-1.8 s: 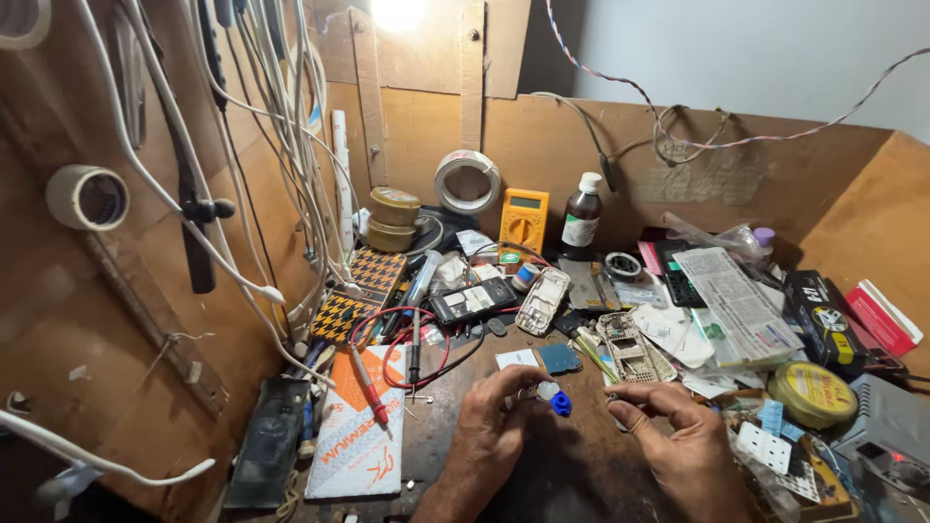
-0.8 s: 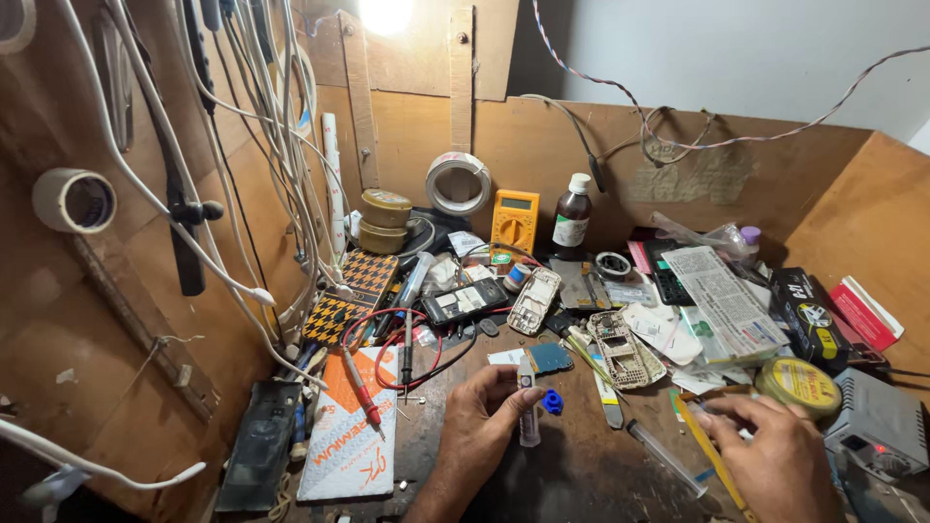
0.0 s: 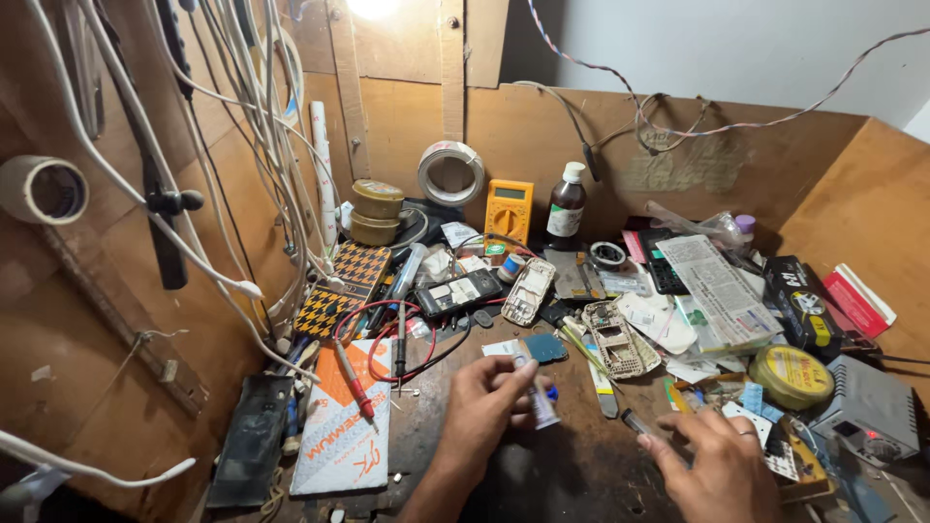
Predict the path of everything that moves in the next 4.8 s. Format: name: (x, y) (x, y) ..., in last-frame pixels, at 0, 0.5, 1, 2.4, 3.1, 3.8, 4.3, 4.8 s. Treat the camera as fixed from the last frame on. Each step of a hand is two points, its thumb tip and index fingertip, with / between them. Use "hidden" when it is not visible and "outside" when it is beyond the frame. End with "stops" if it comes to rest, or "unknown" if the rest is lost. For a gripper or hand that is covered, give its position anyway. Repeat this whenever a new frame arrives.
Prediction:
labelled translucent paste tube: (535, 395) (522, 366) (556, 349) (556, 354) (573, 361) (572, 357) (566, 350) (549, 351)
clear syringe plunger with black tip: (647, 433) (641, 418) (636, 411) (583, 393) hidden hidden hidden hidden
left hand: (528, 364)/(532, 368) (506, 342)/(517, 352) (548, 331)/(554, 335) (556, 352)/(566, 347) (574, 357)/(582, 351) (588, 359)/(586, 353) (582, 355)/(572, 349) (561, 363)/(547, 363)
right hand: (642, 441)/(666, 424) (642, 421)/(642, 415) (644, 404)/(627, 396) (584, 400)/(595, 399) (617, 411)/(623, 409) unknown

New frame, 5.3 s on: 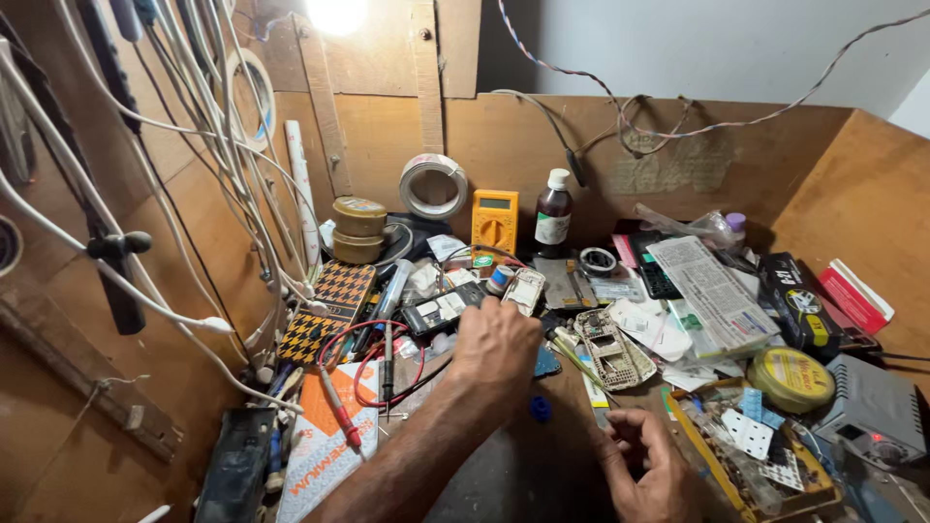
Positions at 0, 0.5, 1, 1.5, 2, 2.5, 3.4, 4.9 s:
labelled translucent paste tube: (514, 357) (500, 347) (487, 336) (473, 327) (485, 342) (475, 346) (462, 361) (399, 353)
clear syringe plunger with black tip: hidden hidden hidden (493, 398) (513, 411) (515, 446) (513, 409) (513, 409)
left hand: (501, 370)/(499, 351) (514, 334)/(529, 329) (497, 359)/(496, 331) (483, 334)/(488, 324) (500, 356)/(494, 339) (488, 366)/(480, 341) (471, 381)/(467, 358) (410, 366)/(402, 350)
right hand: (596, 430)/(610, 418) (592, 432)/(607, 420) (540, 422)/(545, 393) (511, 411)/(519, 390) (523, 438)/(528, 426) (526, 466)/(534, 430) (744, 409)/(747, 394) (438, 333)/(442, 328)

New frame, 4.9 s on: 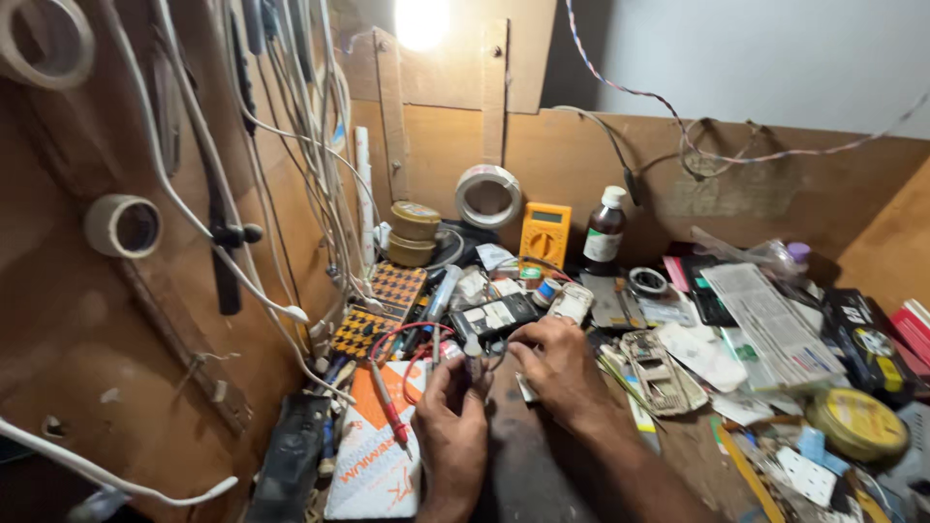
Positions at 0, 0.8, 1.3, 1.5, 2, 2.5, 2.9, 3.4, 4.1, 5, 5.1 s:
labelled translucent paste tube: (474, 363) (504, 376) (514, 383) (515, 385) (522, 383) (520, 386) (518, 386) (523, 390) (532, 398) (540, 405) (539, 404)
left hand: (485, 377)/(476, 361) (502, 397)/(500, 365) (515, 402)/(511, 371) (517, 403)/(515, 371) (520, 402)/(519, 372) (518, 406)/(523, 373) (517, 405)/(522, 373) (519, 410)/(523, 381) (514, 420)/(528, 391) stops
right hand: (514, 348)/(516, 343) (551, 340)/(542, 334) (548, 356)/(539, 347) (550, 358)/(541, 349) (554, 361)/(548, 345) (554, 372)/(550, 349) (551, 379)/(540, 354) (568, 384)/(560, 355) (573, 388)/(561, 376) (567, 392)/(573, 389) (567, 394)/(572, 394)

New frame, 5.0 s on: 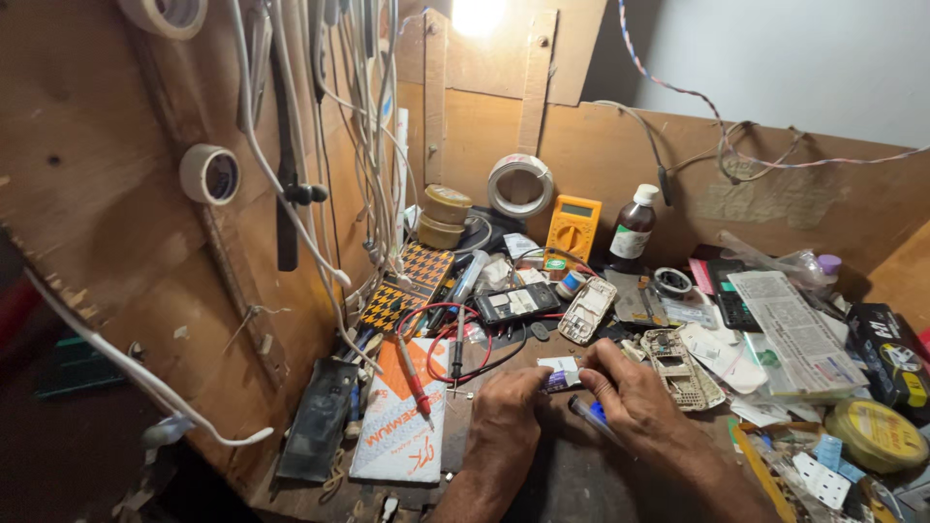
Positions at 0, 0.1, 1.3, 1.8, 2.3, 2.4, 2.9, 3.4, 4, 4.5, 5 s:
labelled translucent paste tube: (557, 381) (556, 380) (511, 356) (526, 353) (541, 353) (539, 353) (534, 349) (543, 361) (542, 364) (540, 362) (536, 371)
blue plastic cap: (597, 411) (597, 411) (603, 404) (602, 414) (608, 422) (606, 422) (613, 415) (593, 355) (593, 358) (586, 359) (580, 363)
left hand: (532, 392)/(547, 372) (532, 394)/(546, 373) (514, 353)/(521, 351) (510, 343)/(528, 344) (519, 342)/(547, 344) (518, 340)/(546, 342) (518, 344)/(537, 345) (541, 361)/(541, 345) (552, 366)/(549, 348) (546, 360)/(545, 347) (539, 370)/(543, 356)
right hand: (583, 372)/(589, 370) (583, 374)/(588, 374) (597, 409)/(613, 401) (599, 421)/(617, 412) (599, 425)/(618, 414) (604, 428)/(621, 417) (606, 414)/(617, 405) (598, 369)/(601, 353) (597, 372)/(598, 353) (587, 377)/(592, 355) (577, 376)/(585, 359)

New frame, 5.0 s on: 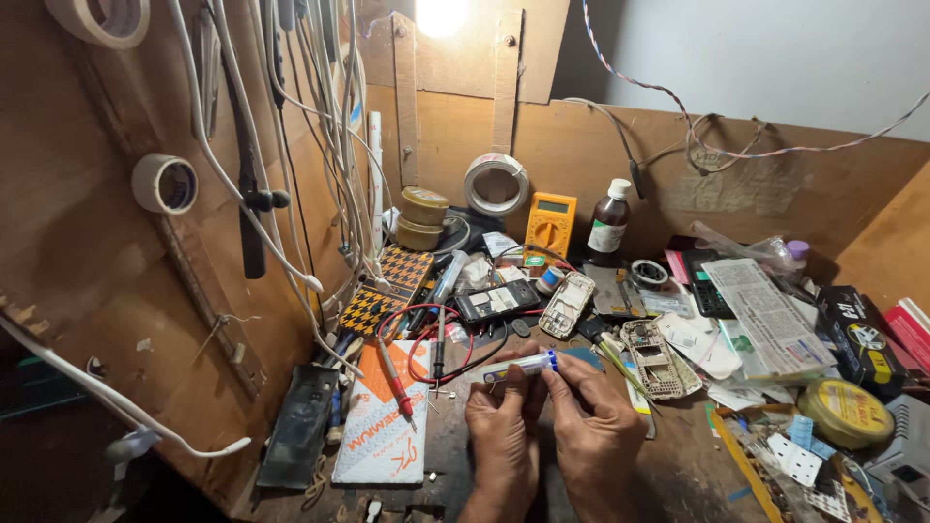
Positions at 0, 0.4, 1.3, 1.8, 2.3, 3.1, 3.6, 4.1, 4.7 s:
labelled translucent paste tube: (511, 369) (508, 371) (501, 362) (528, 365) stops
blue plastic cap: (552, 359) (552, 359) (540, 356) (567, 364) (567, 362) (568, 365) (563, 370) (566, 378) (568, 383)
left hand: (515, 368)/(519, 354) (518, 367)/(516, 356) (506, 360)/(511, 350) (519, 360)/(530, 355) (519, 362)/(536, 362) (525, 361)/(531, 369) (516, 357)/(532, 370) (527, 352)/(538, 367) (534, 351)/(549, 368)
right hand: (551, 372)/(559, 354) (542, 372)/(554, 351) (538, 380)/(551, 349) (573, 382)/(572, 356) (573, 378)/(580, 358) (571, 380)/(577, 356) (558, 393)/(567, 355) (560, 395)/(573, 362) (572, 396)/(573, 373)

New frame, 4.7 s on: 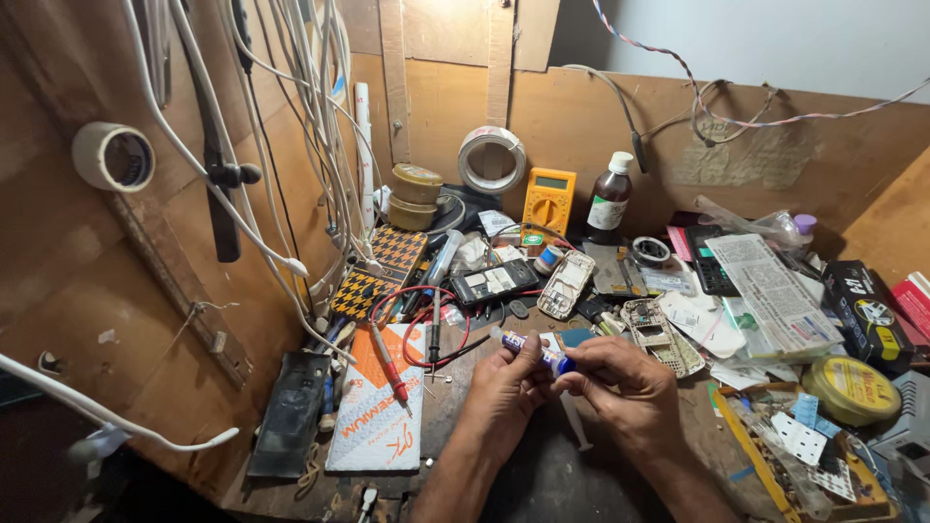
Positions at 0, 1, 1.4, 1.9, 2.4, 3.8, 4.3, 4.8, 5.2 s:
blue plastic cap: (565, 366) (578, 364) (573, 367) (566, 365) (563, 358) (564, 354) (563, 355) (566, 354) (572, 348)
right hand: (570, 379)/(570, 356) (583, 371)/(585, 351) (587, 370)/(587, 355) (575, 366)/(576, 355) (571, 362)/(574, 338) (565, 372)/(576, 347) (569, 369)/(574, 352) (565, 370)/(573, 348) (576, 360)/(580, 347)

